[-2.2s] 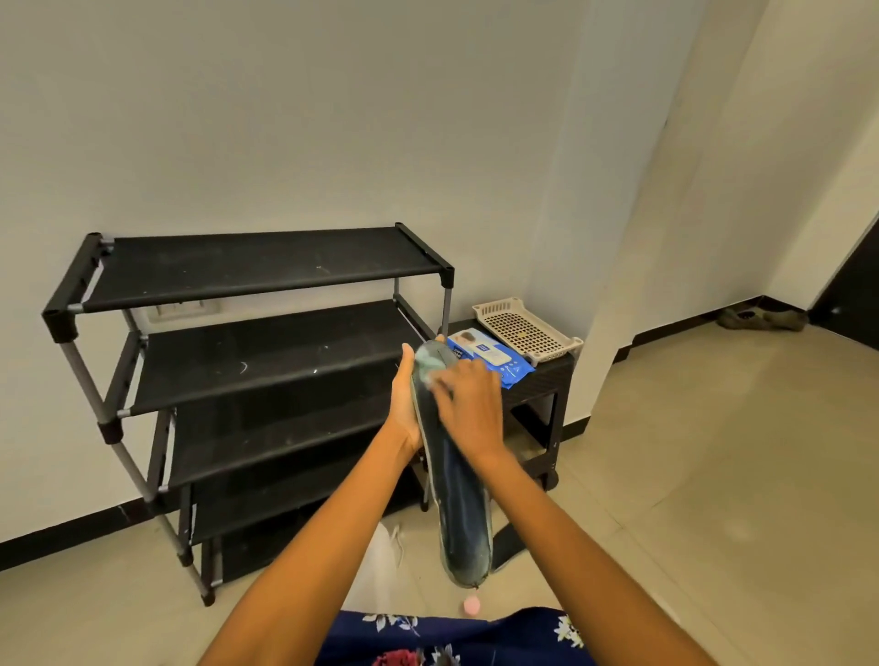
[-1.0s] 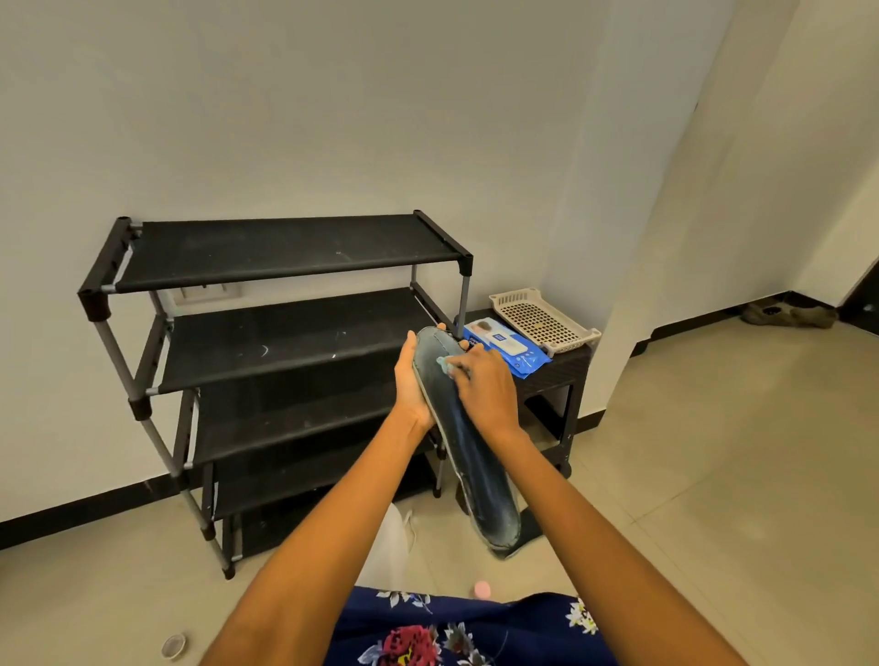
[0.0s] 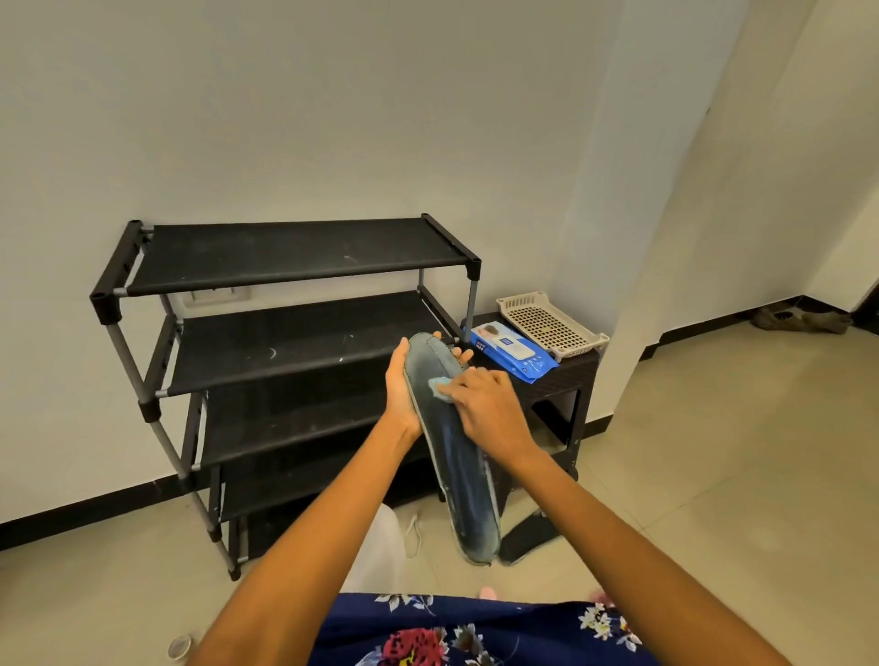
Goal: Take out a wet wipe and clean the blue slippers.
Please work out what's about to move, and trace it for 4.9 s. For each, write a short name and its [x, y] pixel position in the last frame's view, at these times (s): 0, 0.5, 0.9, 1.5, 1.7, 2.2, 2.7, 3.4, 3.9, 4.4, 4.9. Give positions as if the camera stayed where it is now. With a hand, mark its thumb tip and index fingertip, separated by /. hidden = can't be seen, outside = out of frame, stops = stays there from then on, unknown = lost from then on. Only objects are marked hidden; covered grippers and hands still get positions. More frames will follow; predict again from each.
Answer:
dark blue slipper insole: [455, 446] [465, 465] [459, 454] [460, 430] [452, 427] [437, 428] [436, 421] [439, 422] [447, 410] [455, 414] [465, 411]
light blue wet wipe: [439, 389] [439, 366] [435, 360] [440, 374] [435, 375] [430, 389] [411, 419] [446, 391] [461, 385] [452, 405] [480, 389]
left hand: [411, 338]/[451, 343] [421, 343]/[454, 343] [409, 337]/[453, 344] [402, 343]/[454, 354] [417, 361]/[465, 371] [402, 359]/[460, 370] [402, 352]/[461, 376] [406, 359]/[459, 372] [413, 347]/[471, 360] [428, 356]/[481, 372] [434, 354]/[487, 372]
right hand: [454, 395]/[442, 383] [426, 397]/[428, 362] [421, 395]/[419, 362] [469, 379]/[460, 363] [464, 383]/[451, 370] [434, 409]/[430, 390] [441, 412]/[435, 407] [443, 413]/[437, 378] [435, 413]/[454, 365] [445, 439]/[442, 394] [457, 418]/[464, 375]

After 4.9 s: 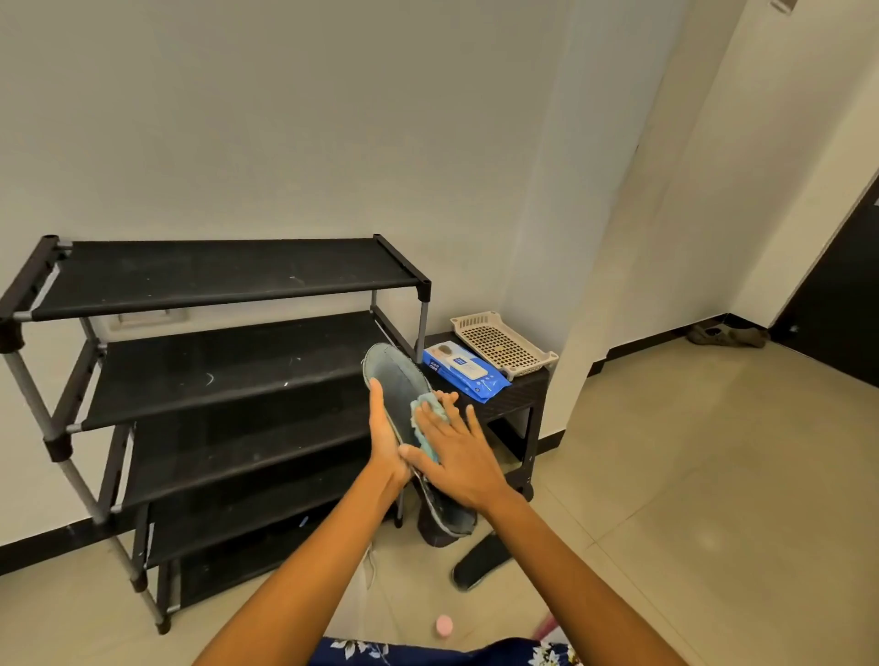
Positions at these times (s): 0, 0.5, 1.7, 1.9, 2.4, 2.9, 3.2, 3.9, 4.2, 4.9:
dark blue slipper insole: [413, 437] [430, 415] [436, 340] [439, 339] [465, 321] [482, 318] [480, 316] [487, 312] [493, 303] [471, 312]
light blue wet wipe: [427, 415] [460, 409] [450, 351] [454, 365] [468, 359] [503, 342] [504, 348] [509, 348] [503, 330] [484, 344]
left hand: [380, 379]/[436, 395] [405, 378]/[454, 392] [416, 330]/[479, 347] [418, 330]/[477, 344] [450, 308]/[501, 334] [461, 307]/[509, 320] [460, 305]/[506, 320] [467, 303]/[521, 315] [475, 302]/[530, 326] [450, 304]/[498, 318]
right hand: [402, 446]/[411, 400] [459, 417]/[456, 405] [458, 391]/[438, 365] [477, 390]/[450, 361] [487, 386]/[467, 373] [505, 346]/[501, 343] [502, 358]/[500, 352] [511, 347]/[506, 341] [499, 337]/[494, 326] [490, 341]/[488, 337]

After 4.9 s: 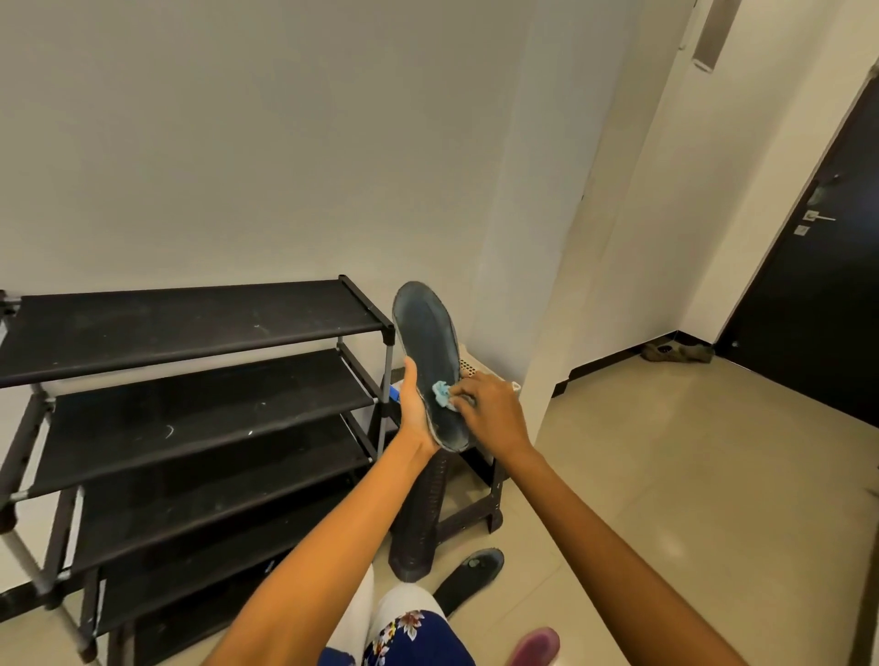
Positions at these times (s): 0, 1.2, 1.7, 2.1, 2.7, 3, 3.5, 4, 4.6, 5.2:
dark blue slipper insole: [433, 364] [422, 361] [401, 362] [373, 363] [362, 362] [370, 360] [412, 366] [412, 374] [418, 385] [424, 390]
light blue wet wipe: [445, 395] [433, 376] [415, 393] [398, 403] [400, 410] [398, 397] [423, 383] [445, 353] [426, 377] [438, 369]
left hand: [413, 357]/[458, 369] [404, 361]/[449, 371] [383, 358]/[429, 370] [354, 356]/[409, 366] [345, 358]/[400, 366] [364, 353]/[408, 368] [392, 363]/[438, 376] [421, 374]/[442, 386] [394, 371]/[444, 380] [403, 375]/[446, 387]
right hand: [451, 393]/[449, 389] [435, 388]/[422, 376] [422, 394]/[417, 385] [405, 405]/[401, 400] [408, 412]/[405, 408] [408, 395]/[403, 384] [430, 383]/[426, 376] [460, 348]/[454, 330] [437, 364]/[430, 363] [454, 360]/[444, 352]

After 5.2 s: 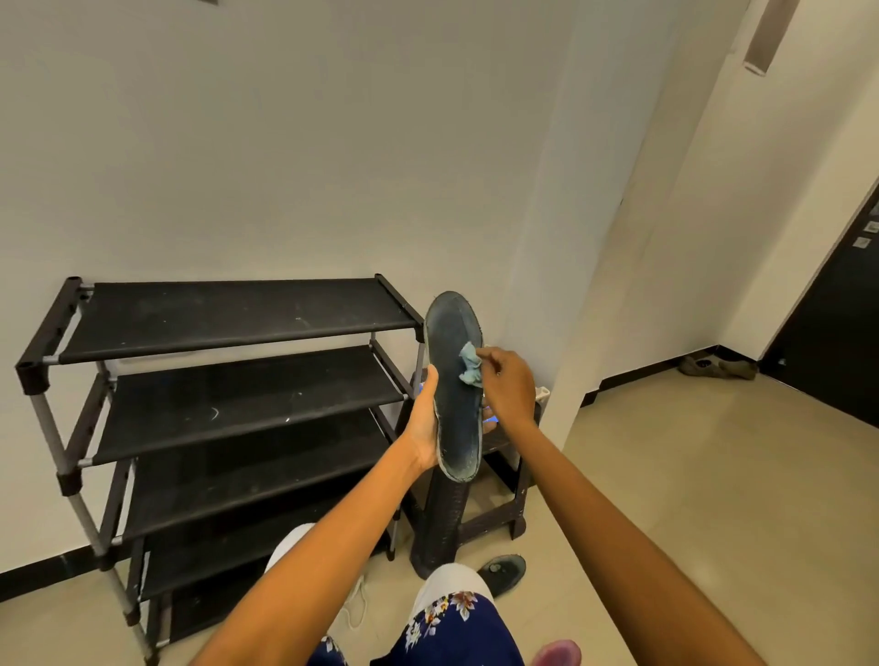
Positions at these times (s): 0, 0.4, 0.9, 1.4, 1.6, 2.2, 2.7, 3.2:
dark blue slipper insole: [456, 386] [449, 387] [454, 381] [447, 384] [442, 383] [458, 379] [463, 367] [477, 367]
light blue wet wipe: [471, 365] [451, 410] [444, 412] [442, 417] [445, 431] [467, 395] [464, 380] [476, 386]
left hand: [437, 369]/[478, 384] [430, 371]/[475, 391] [435, 366]/[470, 386] [424, 365]/[468, 386] [418, 368]/[463, 384] [438, 367]/[475, 380] [440, 354]/[480, 367] [455, 356]/[494, 374]
right hand: [487, 358]/[477, 349] [456, 395]/[448, 389] [451, 411]/[440, 403] [453, 422]/[441, 410] [461, 425]/[448, 411] [481, 393]/[469, 377] [475, 383]/[468, 374] [480, 386]/[479, 379]

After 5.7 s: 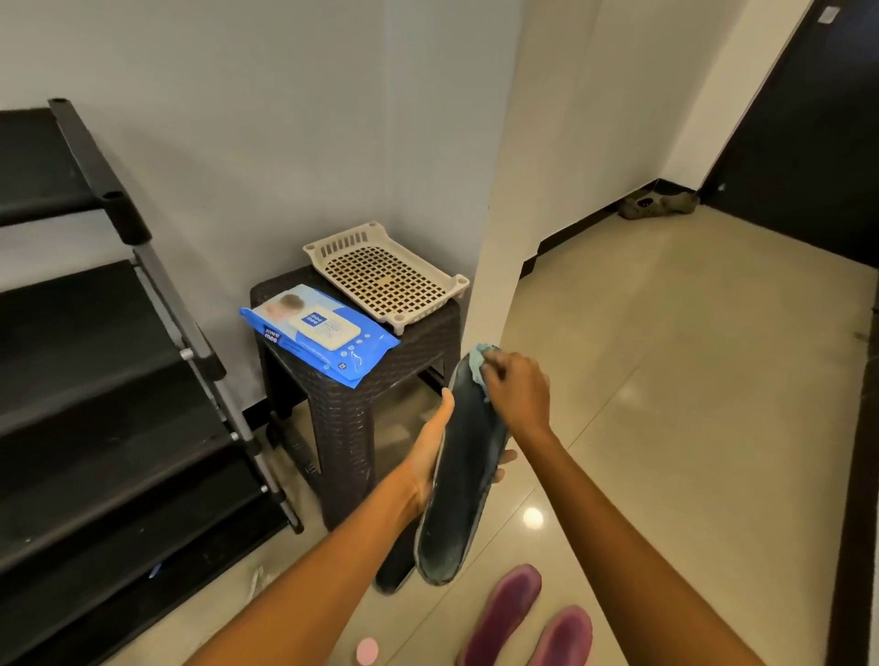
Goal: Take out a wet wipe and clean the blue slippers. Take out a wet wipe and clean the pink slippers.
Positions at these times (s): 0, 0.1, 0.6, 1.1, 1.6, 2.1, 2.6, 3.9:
dark blue slipper insole: [464, 464] [457, 457] [459, 457] [464, 500] [458, 560] stops
light blue wet wipe: [479, 364] [451, 393] [470, 459] [461, 543] [447, 593] [510, 643] [501, 654] [352, 436]
pink slipper insole: [501, 615] [501, 615] [501, 615] [501, 615] [501, 615] [501, 615] [489, 618] [251, 583]
left hand: [458, 394]/[483, 422] [446, 391]/[465, 416] [439, 411]/[470, 433] [449, 454]/[478, 484] [422, 578]/[435, 560] [460, 598]/[470, 573] [476, 634]/[476, 627] [175, 391]/[256, 419]
right hand: [485, 362]/[479, 351] [460, 391]/[452, 385] [476, 459]/[474, 446] [469, 539]/[460, 532] [454, 597]/[448, 593] [515, 650]/[508, 638] [507, 660]/[499, 644] [365, 415]/[352, 409]

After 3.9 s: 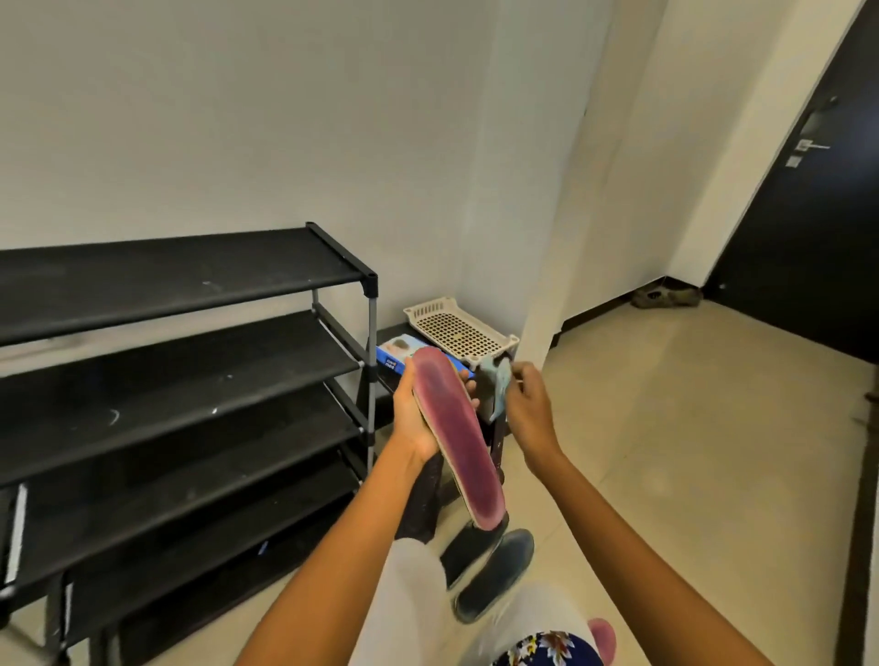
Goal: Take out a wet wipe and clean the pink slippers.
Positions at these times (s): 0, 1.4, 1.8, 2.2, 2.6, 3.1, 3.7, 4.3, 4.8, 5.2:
light blue wet wipe: [497, 383] [446, 401] [444, 403] [463, 378] [470, 373] [446, 394] [314, 421] [236, 377] [246, 360] [241, 375]
pink slipper insole: [459, 437] [484, 465] [493, 474] [504, 471] [502, 463] [475, 461] [327, 460] [232, 433] [257, 399] [235, 418]
left hand: [420, 358]/[456, 373] [440, 358]/[478, 374] [439, 368]/[475, 381] [466, 361]/[494, 369] [453, 356]/[500, 368] [428, 356]/[477, 374] [288, 358]/[340, 353] [192, 350]/[251, 341] [209, 352]/[261, 343] [178, 360]/[232, 345]
right hand: [505, 373]/[497, 372] [451, 400]/[449, 393] [450, 403]/[444, 401] [464, 377]/[461, 368] [472, 365]/[471, 362] [450, 390]/[446, 388] [317, 412]/[318, 411] [238, 360]/[248, 368] [248, 349]/[250, 353] [239, 362]/[242, 367]

